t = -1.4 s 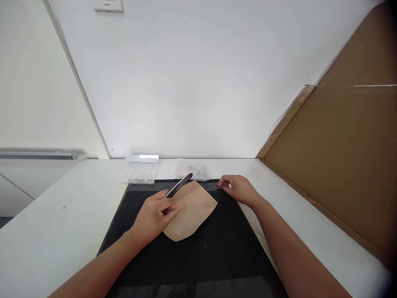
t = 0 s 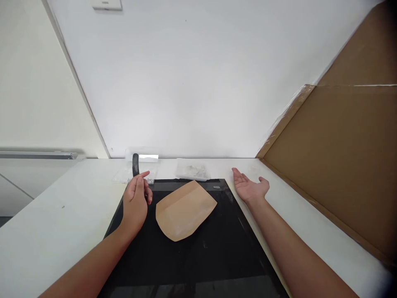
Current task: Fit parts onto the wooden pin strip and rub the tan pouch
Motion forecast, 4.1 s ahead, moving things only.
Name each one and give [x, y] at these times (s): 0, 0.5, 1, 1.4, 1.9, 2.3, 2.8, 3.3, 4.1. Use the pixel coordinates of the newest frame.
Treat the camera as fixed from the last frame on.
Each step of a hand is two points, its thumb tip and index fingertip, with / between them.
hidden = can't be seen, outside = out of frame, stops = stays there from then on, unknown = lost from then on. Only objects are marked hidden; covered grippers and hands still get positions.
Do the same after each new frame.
black nail file: [136, 171] [130, 179] [134, 179] [137, 181] [137, 180] [137, 178] [140, 173] [138, 173] [142, 174]
left hand: [143, 178]/[150, 173] [140, 182]/[135, 172] [144, 183]/[139, 172] [141, 180]/[140, 173] [143, 181]/[142, 173] [145, 181]/[143, 172] [146, 184]/[146, 172] [148, 190]/[147, 177] [150, 192]/[151, 177]
right hand: [258, 174]/[243, 167] [255, 174]/[244, 169] [252, 172]/[243, 167] [244, 167]/[233, 163] [216, 172]/[213, 164] [195, 174]/[195, 167] [196, 172]/[197, 170] [195, 165]/[200, 168] [199, 166]/[197, 166]

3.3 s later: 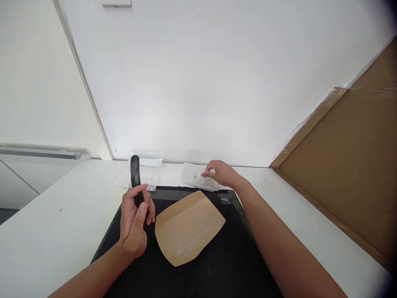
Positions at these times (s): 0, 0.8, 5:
black nail file: [136, 181] [142, 182] [154, 185]
left hand: [146, 202]/[146, 186] [149, 204]/[152, 187] [157, 211]/[161, 195]
right hand: [201, 173]/[206, 177] [205, 174]/[203, 174] [205, 169]/[205, 163]

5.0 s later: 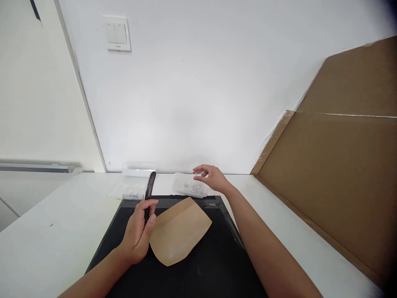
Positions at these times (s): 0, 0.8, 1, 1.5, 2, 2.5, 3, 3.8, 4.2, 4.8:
black nail file: [149, 193] [152, 195] [158, 198] [170, 205] [176, 211] [173, 205] [168, 203] [169, 206] [169, 206] [173, 209]
clear false nail tip: [194, 173] [195, 166] [177, 183] [185, 208] [190, 208] [182, 219] [180, 221] [182, 224] [182, 222] [181, 226]
clear false nail tip: hidden hidden hidden hidden hidden hidden [198, 205] [216, 223] [216, 223] hidden
left hand: [152, 216]/[155, 202] [155, 216]/[159, 203] [157, 215]/[157, 197] [165, 215]/[164, 195] [170, 223]/[165, 197] [175, 223]/[182, 217] [174, 223]/[179, 219] [175, 226]/[182, 219] [174, 226]/[180, 219] [175, 228]/[181, 226]
right hand: [194, 178]/[194, 172] [198, 166]/[192, 165] [182, 185]/[178, 185] [190, 210]/[184, 206] [194, 209]/[190, 207] [186, 217]/[183, 212] [199, 203]/[200, 204] [227, 189]/[227, 190] [212, 197]/[206, 202] [183, 226]/[180, 223]

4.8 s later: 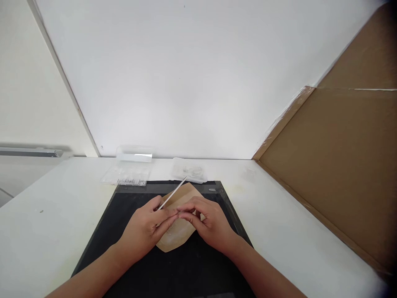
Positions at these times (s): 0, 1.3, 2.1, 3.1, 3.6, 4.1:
black nail file: [170, 195] [179, 203] stops
clear false nail tip: [179, 214] [184, 204] stops
left hand: [173, 215]/[179, 213] [177, 215]/[188, 198] [183, 219]/[191, 207] [182, 213]/[189, 213] [180, 208]/[184, 218] [176, 209]/[182, 213]
right hand: [181, 214]/[177, 210] [188, 208]/[185, 208] [189, 205]/[187, 212] [190, 202]/[188, 210] [187, 202]/[186, 210] [186, 203]/[185, 208]

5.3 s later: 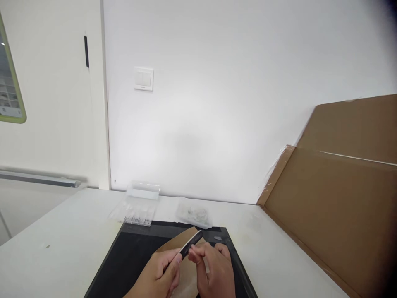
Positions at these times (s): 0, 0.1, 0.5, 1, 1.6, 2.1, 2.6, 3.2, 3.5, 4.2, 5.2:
black nail file: [187, 248] [186, 250] [183, 246] [184, 247] [184, 248] [188, 245] [190, 248] [183, 240] [183, 241] [177, 237] [176, 237]
clear false nail tip: [191, 248] [192, 248] [187, 250] [188, 249] [187, 249] [193, 240] [191, 237] [191, 246] [191, 247] [211, 225] [232, 230]
left hand: [185, 250]/[180, 276] [186, 253]/[181, 279] [181, 253]/[173, 280] [182, 257]/[174, 283] [182, 259]/[182, 279] [181, 266]/[190, 249] [177, 273]/[190, 248] [177, 253]/[186, 244] [178, 252]/[185, 241] [172, 248]/[176, 244] [171, 249]/[174, 239]
right hand: [197, 250]/[194, 257] [197, 249]/[195, 257] [193, 246]/[192, 256] [195, 243]/[193, 252] [193, 241]/[192, 252] [194, 239]/[194, 251] [195, 240]/[193, 249] [192, 244]/[193, 249] [192, 247]/[194, 248] [214, 226]/[211, 225] [237, 230]/[233, 233]

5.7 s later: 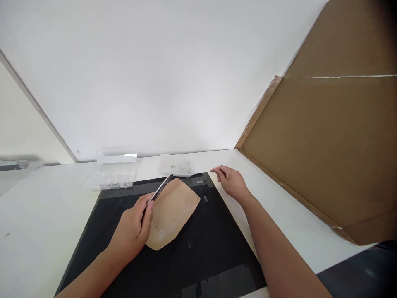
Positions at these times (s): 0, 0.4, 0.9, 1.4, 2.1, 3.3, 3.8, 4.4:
right hand: [215, 169]/[213, 175] [220, 167]/[214, 166] [217, 166]/[211, 167] [213, 166]/[205, 163] [207, 169]/[202, 165] [212, 169]/[224, 151] [222, 163]/[220, 153] [221, 162]/[220, 169]

